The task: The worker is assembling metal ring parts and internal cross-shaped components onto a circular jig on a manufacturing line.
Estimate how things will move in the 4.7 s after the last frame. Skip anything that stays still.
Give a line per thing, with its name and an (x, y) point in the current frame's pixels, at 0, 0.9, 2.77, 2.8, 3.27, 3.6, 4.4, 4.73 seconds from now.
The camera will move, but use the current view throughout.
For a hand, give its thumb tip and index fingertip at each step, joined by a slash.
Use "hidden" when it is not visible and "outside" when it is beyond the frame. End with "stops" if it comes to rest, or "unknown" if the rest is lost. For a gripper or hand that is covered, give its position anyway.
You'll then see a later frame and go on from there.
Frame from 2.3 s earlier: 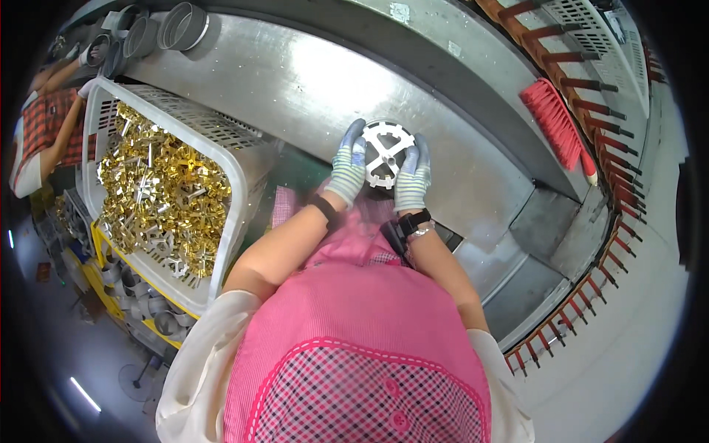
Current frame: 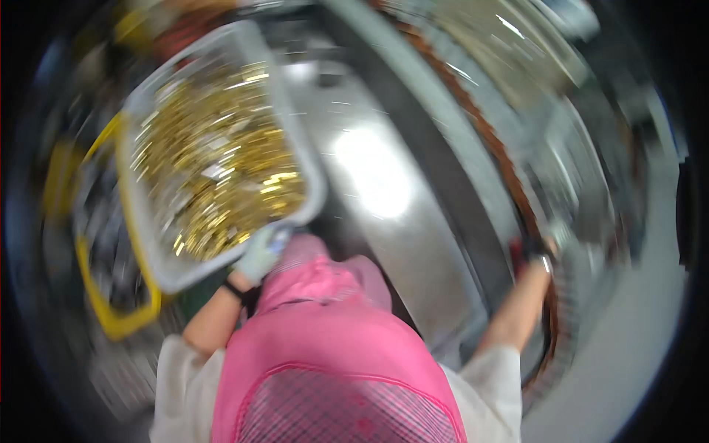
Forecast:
stack of gray rings: (557, 183) hidden (407, 13) (407, 13) hidden hidden hidden hidden
stack of gray and blue rings: hidden hidden (126, 231) (134, 227) (282, 209) (389, 263) (410, 294) (407, 294)
silver cross-spoked jig: hidden hidden (235, 181) (237, 181) (398, 252) (446, 322) (412, 303) (408, 299)
left hand: (289, 232)/(293, 223) (154, 294)/(158, 287) (106, 233)/(112, 227) (114, 228)/(123, 223) (268, 206)/(291, 204) (374, 245)/(373, 253) (404, 287)/(404, 273) (401, 284)/(400, 265)
right hand: (544, 221)/(552, 221) (501, 162)/(512, 166) (245, 183)/(269, 184) (245, 183)/(266, 185) (411, 273)/(406, 264) (445, 340)/(446, 331) (432, 309)/(428, 302) (428, 307)/(426, 302)

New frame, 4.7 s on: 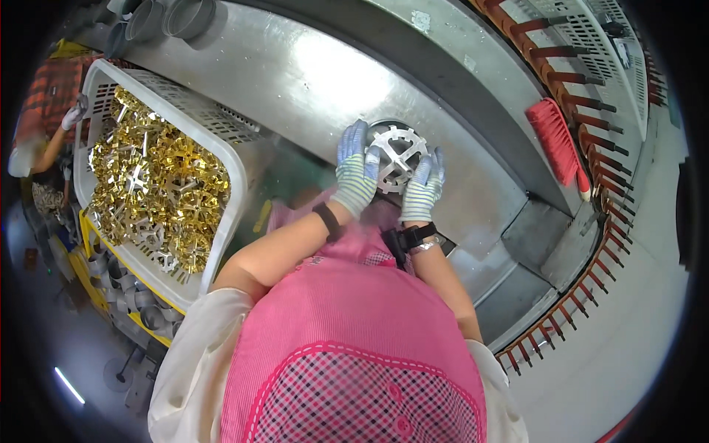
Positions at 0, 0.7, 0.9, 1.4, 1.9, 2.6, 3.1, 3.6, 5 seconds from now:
stack of gray and blue rings: (392, 153) (390, 156) (390, 157) (390, 160) (389, 159) (391, 156) (396, 106) (275, 85) (607, 55)
silver cross-spoked jig: (397, 158) (393, 158) (393, 158) (391, 160) (390, 161) (392, 157) (381, 186) (212, 266) (598, 49)
left hand: (374, 148)/(362, 125) (368, 145)/(363, 127) (367, 140)/(366, 126) (387, 130)/(396, 125) (386, 129)/(391, 119) (364, 144)/(365, 122) (321, 196)/(317, 126) (175, 287)/(110, 216) (188, 217)/(140, 186)
right hand: (428, 157)/(425, 149) (423, 156)/(422, 146) (423, 157)/(422, 146) (418, 150)/(415, 139) (416, 151)/(412, 138) (423, 146)/(416, 133) (492, 166)/(453, 104) (477, 225)/(415, 109) (577, 52)/(573, 54)

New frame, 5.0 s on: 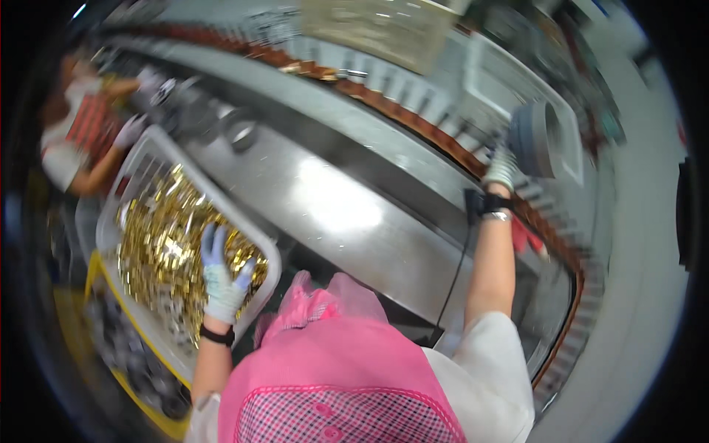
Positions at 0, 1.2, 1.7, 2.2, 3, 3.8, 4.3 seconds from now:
stack of gray and blue rings: (534, 140) (455, 35) (455, 35) (455, 35) hidden hidden hidden
stack of gray rings: hidden hidden (176, 410) (133, 387) (367, 256) (364, 263) (377, 268)
silver cross-spoked jig: hidden hidden hidden (203, 314) (457, 308) (428, 292) (378, 278)
left hand: (251, 262)/(222, 226) (164, 386)/(163, 386) (164, 412)/(165, 414) (140, 398)/(136, 398) (340, 253)/(341, 238) (340, 260)/(337, 247) (362, 268)/(363, 253)
right hand: (500, 150)/(499, 153) (402, 115)/(409, 108) (201, 341)/(197, 323) (208, 327)/(212, 312) (479, 312)/(471, 306) (453, 290)/(447, 283) (404, 271)/(394, 267)

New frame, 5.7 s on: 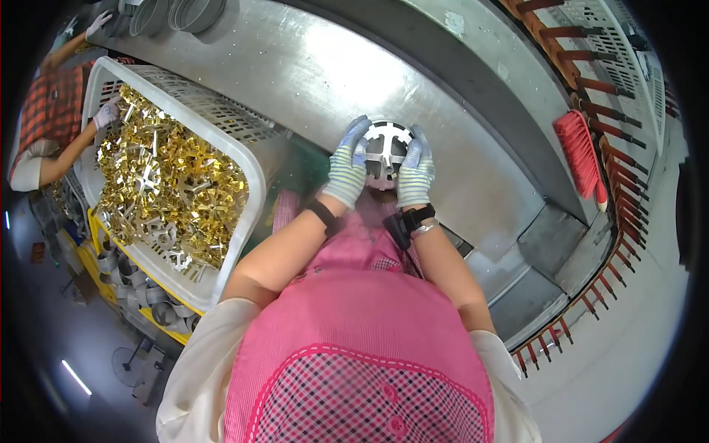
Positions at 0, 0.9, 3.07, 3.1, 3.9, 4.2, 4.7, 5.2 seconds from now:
stack of gray rings: (384, 153) (393, 152) (518, 156) (583, 148) hidden hidden hidden hidden
tall stack of gray rings: (181, 283) (181, 283) (181, 283) (181, 283) (181, 283) (181, 283) (185, 278) (145, 309)
left hand: (362, 141)/(367, 124) (369, 135)/(373, 121) (278, 279)/(199, 280) (271, 277)/(187, 267) (193, 289)/(183, 282) (183, 297)/(180, 302) (196, 278)/(191, 274) (153, 323)/(148, 314)
right hand: (415, 141)/(412, 129) (429, 135)/(423, 126) (455, 154)/(440, 119) (510, 118)/(492, 89) outside (286, 62)/(289, 51) (222, 197)/(204, 180) (207, 203)/(207, 193)

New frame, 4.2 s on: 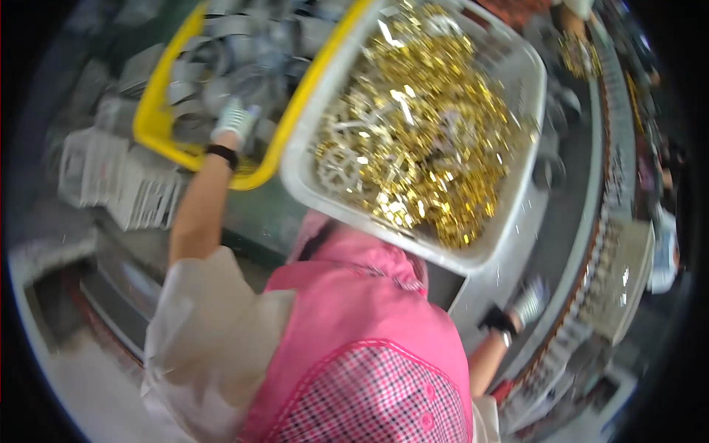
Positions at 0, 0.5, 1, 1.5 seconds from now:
tall stack of gray rings: (250, 89) (251, 90) (280, 60) (520, 277)
copper-gold cross-spoked jig: hidden hidden (452, 204) (463, 343)
left hand: (257, 108)/(237, 96) (257, 111)/(257, 99) (262, 79)/(270, 66) (495, 286)/(500, 276)
right hand: (536, 280)/(536, 274) (434, 205)/(448, 187) (460, 218)/(465, 217) (459, 351)/(459, 352)

